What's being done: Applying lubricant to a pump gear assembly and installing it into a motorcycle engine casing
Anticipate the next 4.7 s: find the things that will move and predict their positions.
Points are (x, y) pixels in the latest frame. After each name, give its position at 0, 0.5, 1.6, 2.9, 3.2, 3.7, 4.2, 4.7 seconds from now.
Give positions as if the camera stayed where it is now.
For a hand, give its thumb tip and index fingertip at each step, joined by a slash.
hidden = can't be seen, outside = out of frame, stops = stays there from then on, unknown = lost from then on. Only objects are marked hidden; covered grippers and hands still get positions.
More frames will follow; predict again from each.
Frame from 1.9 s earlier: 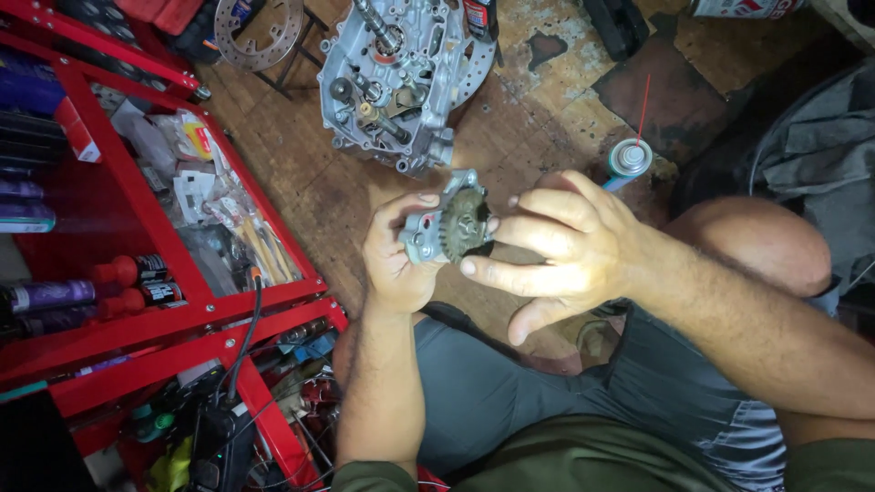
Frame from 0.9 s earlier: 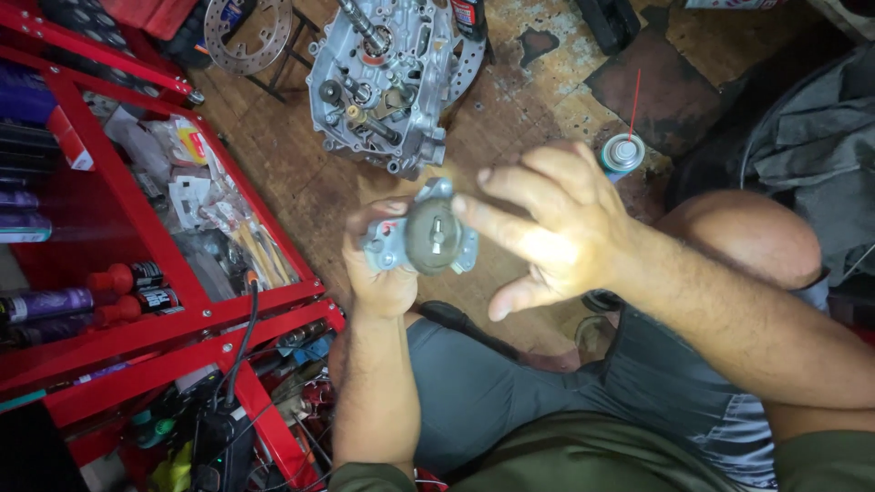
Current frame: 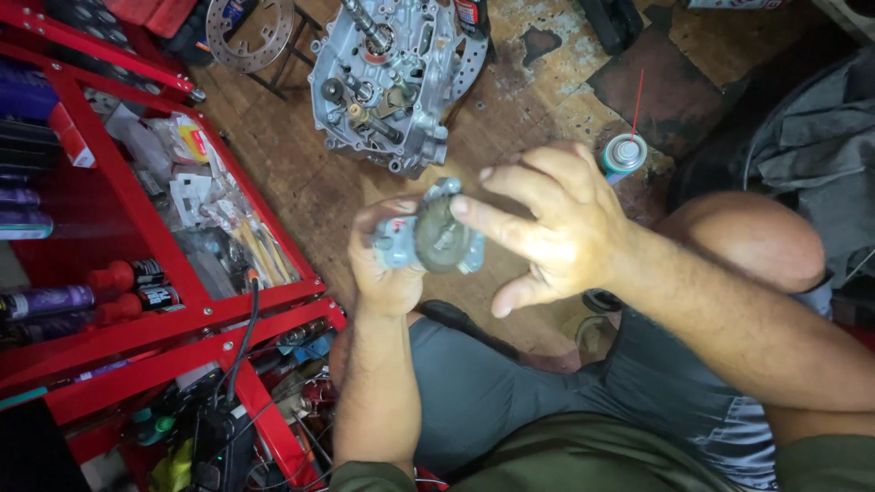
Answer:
metal oil pump with gear: (432, 234) (441, 235) (442, 244) (490, 226) (518, 213) outside outside outside
white plastic stool: hidden hidden hidden (585, 388) (585, 388) (600, 340) (562, 327) (493, 229)
left hand: (433, 257)/(403, 216) (444, 252)/(422, 209) (429, 263)/(428, 216) (470, 234)/(456, 193) (499, 215)/(483, 170) (562, 226)/(556, 233) (550, 289)/(534, 298) (518, 267)/(504, 264)
right hand: (502, 325)/(461, 206) (496, 335)/(453, 217) (515, 330)/(471, 236) (501, 300)/(517, 166) (508, 263)/(535, 162) outside (510, 10)/outside outside

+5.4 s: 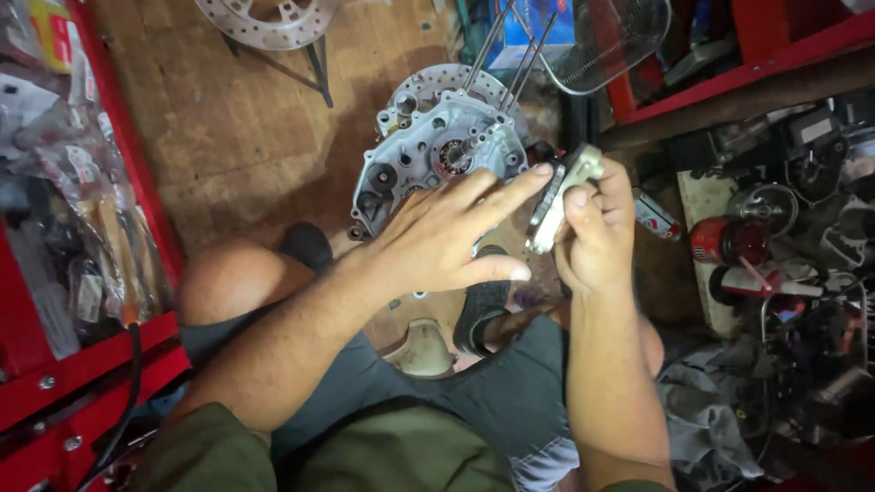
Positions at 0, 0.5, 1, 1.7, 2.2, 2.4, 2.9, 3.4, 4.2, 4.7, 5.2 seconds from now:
metal oil pump with gear: (561, 200) (567, 218) (535, 205) (526, 208) (507, 193) (514, 191) (511, 172) (515, 164) (516, 166) (517, 186) (508, 184)
left hand: (528, 274)/(542, 169) (538, 313)/(547, 145) (537, 280)/(525, 156) (521, 263)/(516, 164) (506, 254)/(494, 147) (513, 252)/(499, 144) (506, 239)/(494, 125) (520, 233)/(499, 113) (521, 239)/(499, 114) (513, 251)/(503, 139) (502, 247)/(492, 139)
right hand: (582, 191)/(586, 165) (580, 207)/(548, 177) (605, 274)/(573, 178) (594, 272)/(583, 168) (618, 283)/(539, 232) (589, 251)/(552, 157) (601, 236)/(553, 173) (615, 217)/(563, 146) (609, 217)/(561, 133) (581, 253)/(556, 165) (605, 267)/(551, 213)

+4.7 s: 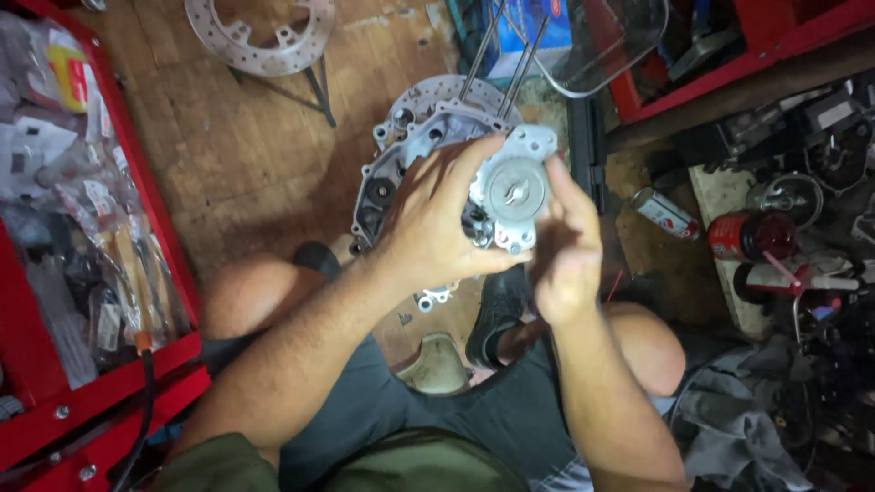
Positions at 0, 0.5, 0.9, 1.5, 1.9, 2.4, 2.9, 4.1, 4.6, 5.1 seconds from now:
metal oil pump with gear: (517, 189) (508, 188) (515, 194) (507, 182) (520, 193) (519, 191) (527, 200) (520, 205) (524, 206) (517, 196)
left hand: (519, 256)/(498, 142) (508, 252)/(488, 143) (512, 261)/(498, 150) (509, 248)/(488, 141) (512, 256)/(507, 153) (516, 252)/(502, 148) (528, 254)/(509, 161) (525, 279)/(495, 155) (527, 284)/(513, 169) (534, 288)/(519, 177)
right hand: (586, 252)/(554, 164) (612, 265)/(553, 214) (603, 259)/(556, 189) (531, 299)/(539, 204) (534, 281)/(545, 172) (522, 331)/(545, 212) (486, 372)/(509, 243) (579, 293)/(577, 239) (501, 264)/(560, 197) (516, 233)/(537, 205)

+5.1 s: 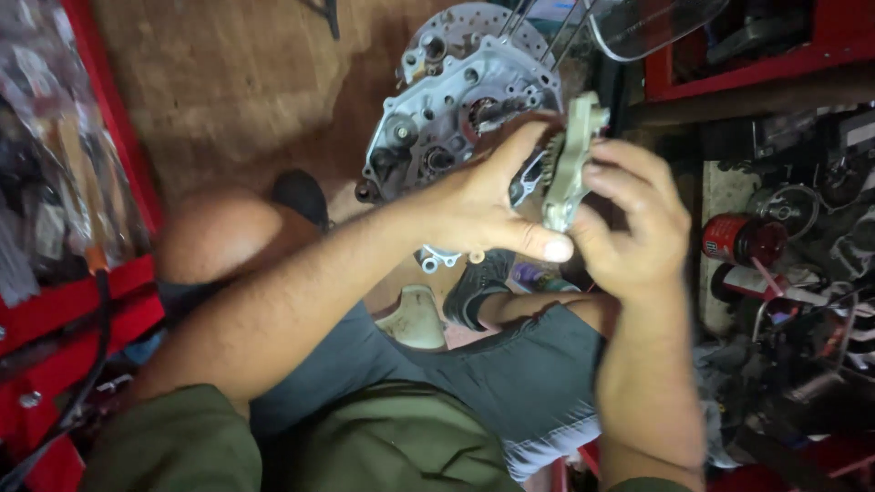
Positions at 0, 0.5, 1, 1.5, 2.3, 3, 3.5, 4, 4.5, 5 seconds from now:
metal oil pump with gear: (570, 161) (541, 133) (521, 121) (520, 111) stops
left hand: (574, 269)/(574, 140) (468, 141)/(475, 67) (482, 195)/(470, 169) (485, 169)/(489, 171) (476, 143)/(471, 125) (482, 142)/(492, 115) (490, 136)/(494, 110) (481, 142)/(494, 104) (490, 140)/(495, 102) (501, 174)/(513, 88)
right hand: (560, 204)/(590, 176) (557, 168)/(572, 168) (534, 152)/(541, 156) (531, 133)/(542, 142) (510, 178)/(525, 116) (493, 175)/(532, 113) (495, 166)/(527, 112) (495, 163)/(528, 109) (503, 160)/(530, 105) (508, 165)/(535, 96)

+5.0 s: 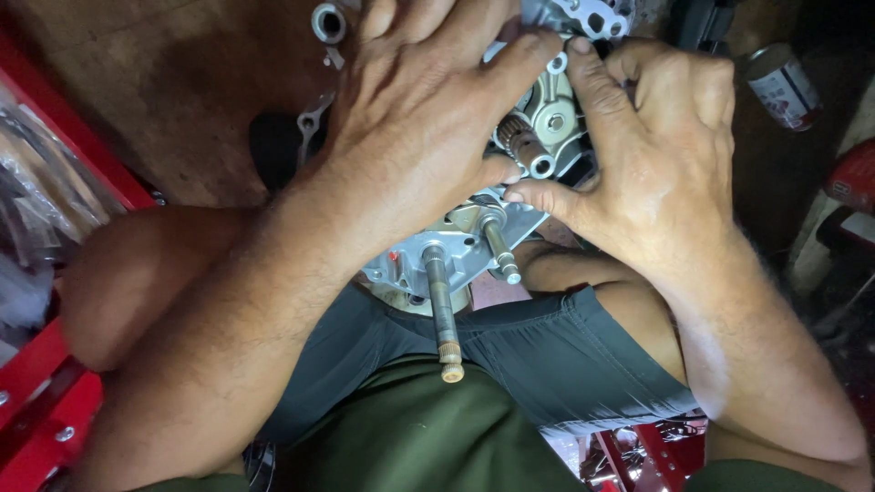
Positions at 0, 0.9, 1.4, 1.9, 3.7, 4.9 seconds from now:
metal oil pump with gear: (552, 109) (546, 103) (557, 89) (569, 106) (538, 115) (538, 115)
spray can with red straw: (596, 229) (596, 229) (596, 229) hidden hidden (692, 181)
left hand: (515, 186)/(535, 54) (498, 183)/(554, 24) (403, 120)/outside (347, 258)/(334, 218) (495, 238)/(507, 200) (265, 14)/outside
right hand: (519, 203)/(583, 44) (627, 115)/(613, 85) (522, 204)/(588, 44) (495, 83)/(638, 38) (724, 319)/(730, 310) (654, 189)/(699, 201)

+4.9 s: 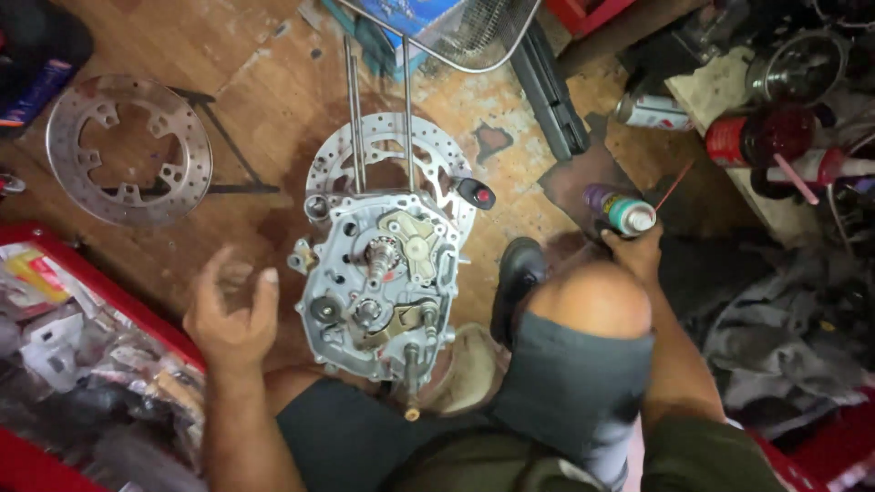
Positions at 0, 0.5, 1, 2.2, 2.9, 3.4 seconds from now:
spray can with red straw: (619, 210) (638, 196) stops
small dark oil bottle with red cap: (474, 193) (474, 193) (516, 208) hidden hidden hidden
left hand: (269, 273)/(229, 250) (244, 347)/(205, 348) (261, 433)/(251, 413) unknown
right hand: (605, 228)/(651, 218) (569, 234)/(583, 206) (511, 245)/(531, 214) outside unknown

